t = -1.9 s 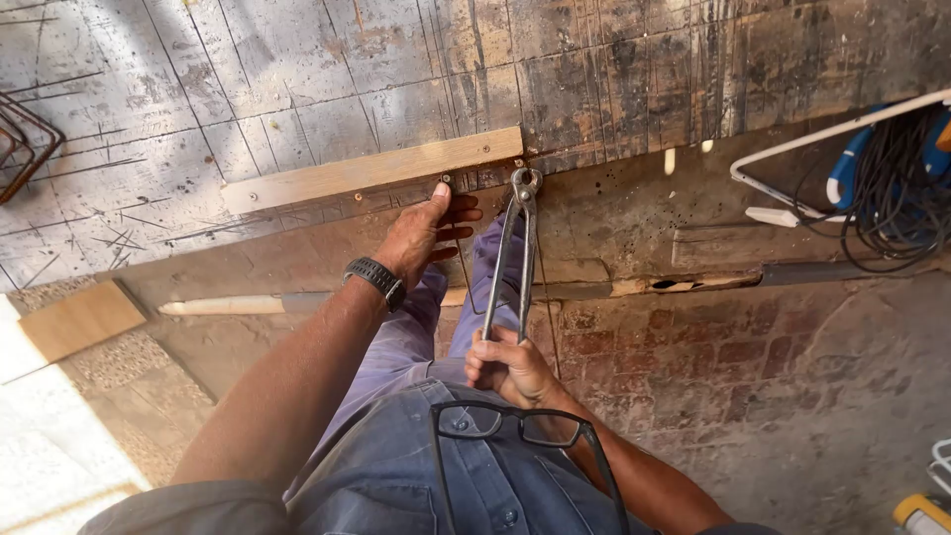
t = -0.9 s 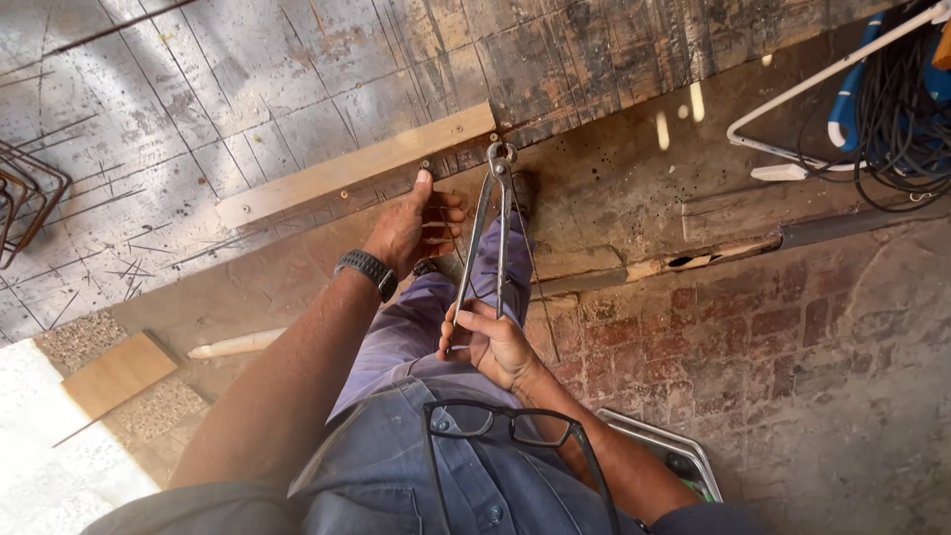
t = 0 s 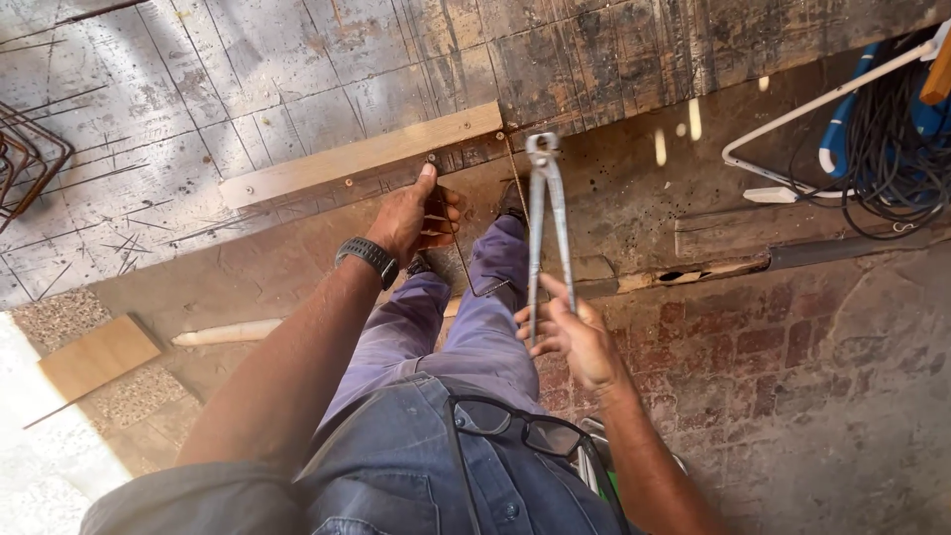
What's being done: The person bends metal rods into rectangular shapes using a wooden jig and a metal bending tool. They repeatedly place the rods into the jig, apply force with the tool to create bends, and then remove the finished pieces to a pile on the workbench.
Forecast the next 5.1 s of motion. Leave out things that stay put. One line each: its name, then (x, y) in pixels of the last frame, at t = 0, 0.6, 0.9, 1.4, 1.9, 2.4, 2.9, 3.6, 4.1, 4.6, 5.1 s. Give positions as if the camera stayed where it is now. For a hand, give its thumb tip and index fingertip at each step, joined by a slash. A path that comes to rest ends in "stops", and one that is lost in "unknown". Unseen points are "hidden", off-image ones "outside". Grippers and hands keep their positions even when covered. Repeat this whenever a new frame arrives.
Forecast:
long-handled steel pincers: (548, 230) (508, 237) (499, 231) (486, 230) (487, 228) (582, 220) (596, 150) (522, 53) (458, 43) (551, 56) (620, 159)
thin metal rod: (487, 275) (486, 276) (488, 275) (482, 274) (483, 275) (485, 281) (500, 269) (481, 239) (459, 227) (461, 221) (471, 223)
left hand: (430, 166)/(456, 200) (429, 162)/(457, 197) (430, 162)/(458, 197) (429, 163)/(458, 195) (430, 162)/(457, 194) (430, 161)/(453, 196) (443, 173)/(452, 184) (366, 214)/(372, 187) (342, 195)/(377, 239) (346, 186)/(387, 218) (348, 188)/(387, 233)
right hand: (554, 298)/(541, 277) (512, 292)/(475, 300) (476, 293)/(454, 310) (445, 296)/(436, 305) (452, 294)/(436, 299) (550, 298)/(552, 300) (569, 277)/(573, 265) (609, 171)/(604, 152) (527, 129)/(528, 115) (595, 132)/(608, 134) (684, 171)/(653, 185)

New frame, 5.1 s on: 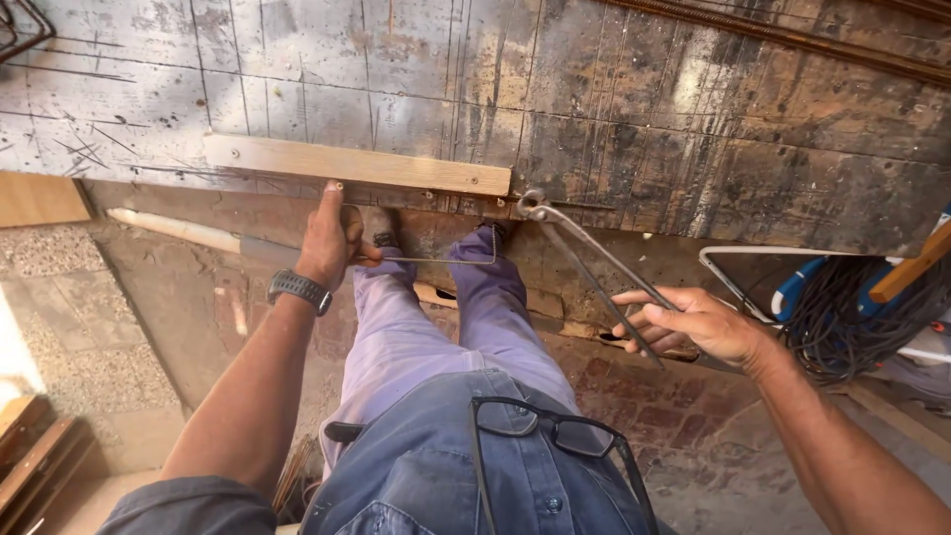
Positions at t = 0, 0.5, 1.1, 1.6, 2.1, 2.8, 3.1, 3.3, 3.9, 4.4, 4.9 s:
long-handled steel pincers: (597, 267) (593, 259) (594, 253) (587, 251) (508, 289) (512, 294) (499, 287) (483, 281) (456, 273) stops
thin metal rod: (443, 260) (445, 262) (448, 263) (447, 263) (444, 262) (442, 260) (439, 259) (432, 260) (425, 259) stops
right hand: (644, 309)/(615, 302) (651, 286)/(618, 291) (650, 278)/(625, 294) (631, 309)/(650, 318) (482, 374)/(480, 367) (512, 354)/(482, 359) (473, 360)/(460, 364) (442, 356)/(434, 355) (394, 330)/(388, 330) (381, 318)/(376, 320) (396, 325)/(383, 323)

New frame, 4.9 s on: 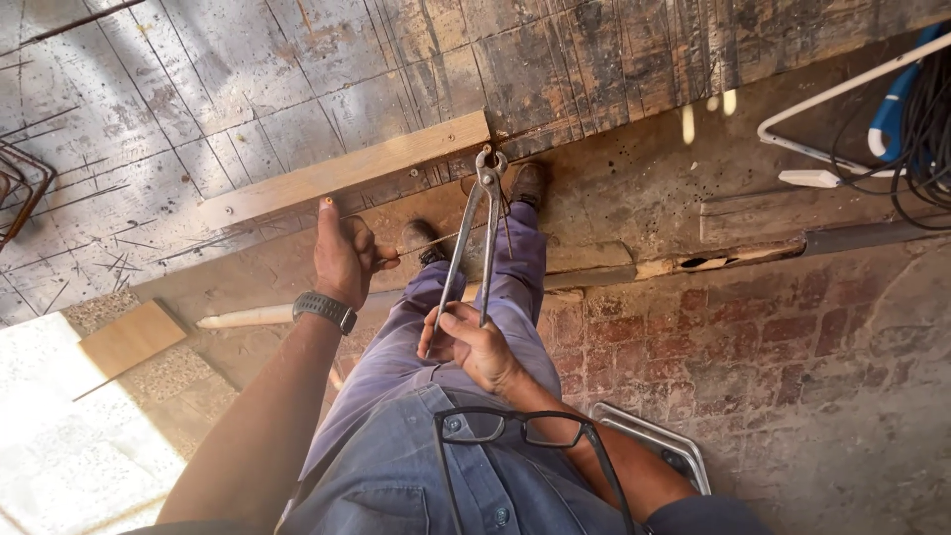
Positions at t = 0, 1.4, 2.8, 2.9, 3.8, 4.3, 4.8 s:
long-handled steel pincers: (474, 241) (579, 60) (455, 61) (456, 60) (598, 179) (607, 170) (585, 177)
thin metal rod: (440, 241) (409, 205) (480, 242) stops
left hand: (322, 201)/(358, 247) (314, 223)/(338, 236) (416, 181)/(446, 204) stops
right hand: (439, 314)/(428, 317) (529, 162)/(537, 148) (515, 138)/(513, 123) (512, 140)/(515, 126) (649, 188)/(620, 196) (647, 166)/(628, 190) (639, 230)/(630, 232)

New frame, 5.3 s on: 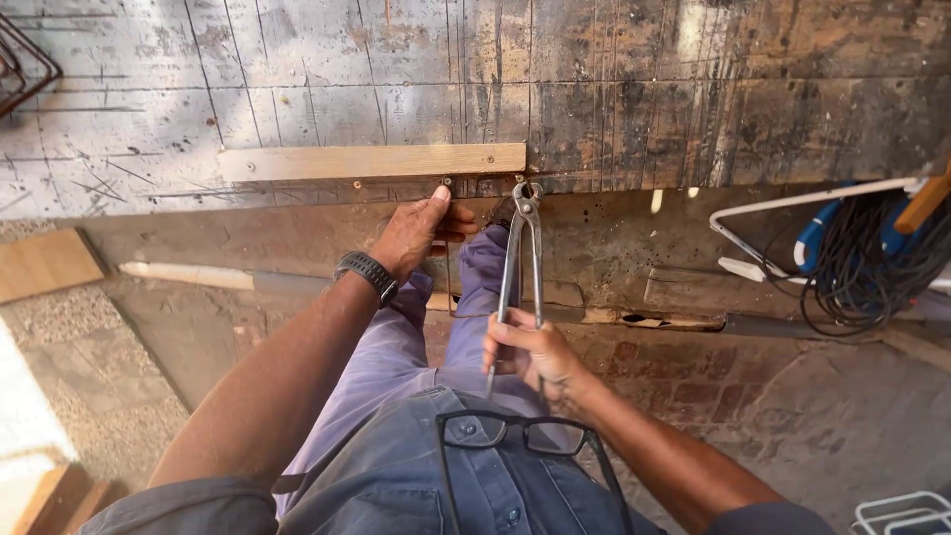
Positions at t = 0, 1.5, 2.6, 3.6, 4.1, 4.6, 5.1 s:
long-handled steel pincers: (522, 275) (561, 313) (594, 299) hidden hidden (563, 418) (557, 409)
thin metal rod: (478, 260) (486, 267) outside hidden hidden hidden hidden
left hand: (444, 185)/(471, 215) (471, 322)/(469, 327) outside (380, 64)/(375, 41) outside outside (404, 6)/(366, 25)
right hand: (489, 325)/(489, 328) (556, 350)/(558, 340) (591, 342)/(583, 344) unknown

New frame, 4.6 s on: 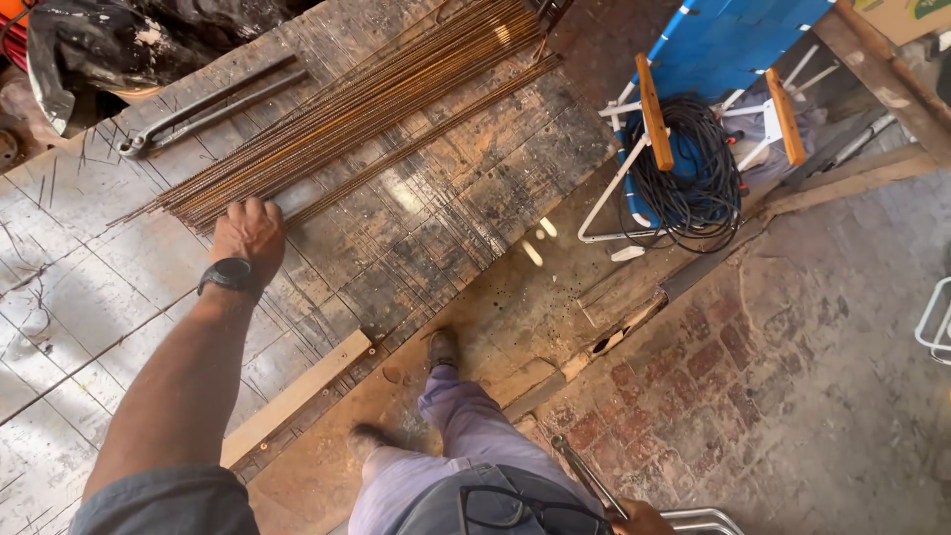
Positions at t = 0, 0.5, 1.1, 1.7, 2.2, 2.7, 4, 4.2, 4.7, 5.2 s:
long-handled steel pincers: (590, 479) (571, 476) (544, 472) (549, 481) (512, 419) (484, 381) (452, 350) (440, 383) (391, 426) (404, 414)
thin metal rod: hidden (365, 210) (246, 445) (237, 452) outside (195, 508) (185, 501) (184, 507) (182, 515) (181, 523)
left hand: (266, 229)/(266, 229) (211, 322)/(196, 346) outside outside (223, 494)/(172, 483) (292, 421)/(250, 414) (292, 414)/(248, 412) (290, 415)/(248, 411) (294, 418)/(251, 412) (294, 415)/(256, 408)
right hand: (610, 519)/(605, 517) (586, 508)/(584, 514) (555, 490)/(561, 498) (556, 502)/(568, 478) (535, 468)/(542, 466) (507, 400)/(504, 399) (498, 381)/(501, 381) (468, 441)/(470, 440) (367, 486)/(370, 486) (401, 457)/(396, 469)

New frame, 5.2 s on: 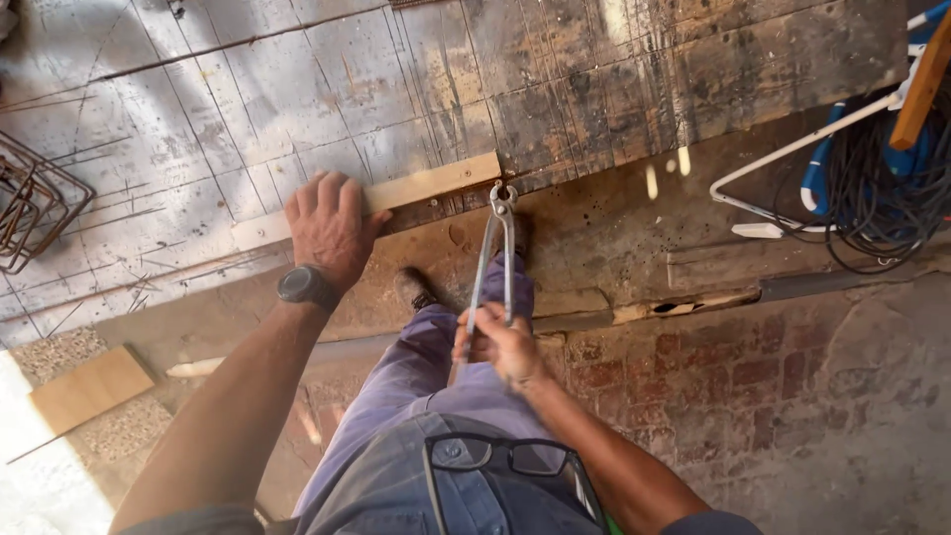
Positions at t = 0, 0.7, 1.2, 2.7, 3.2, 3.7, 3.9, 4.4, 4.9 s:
long-handled steel pincers: (495, 267) (558, 264) (547, 195) (569, 96) (602, 179) (599, 200) (600, 195) (592, 205) (509, 338)
thin metal rod: (260, 260) (272, 252) (270, 74) (554, 161) (572, 159) (575, 168) (571, 160) (571, 172) (560, 181)
left hand: (390, 214)/(358, 188) (393, 211)/(389, 194) (297, 107)/(348, 114) (361, 232)/(373, 247) (359, 233)/(372, 251) (358, 236)/(370, 254) (358, 235)/(371, 254) (358, 235)/(371, 254) (365, 236)/(378, 258)
right hand: (477, 306)/(464, 315) (564, 299)/(546, 317) (542, 255)/(537, 256) (599, 152)/(604, 141) (640, 192)/(617, 198) (633, 197)/(613, 215) (630, 194)/(630, 226) (635, 232)/(649, 235) (536, 391)/(541, 385)

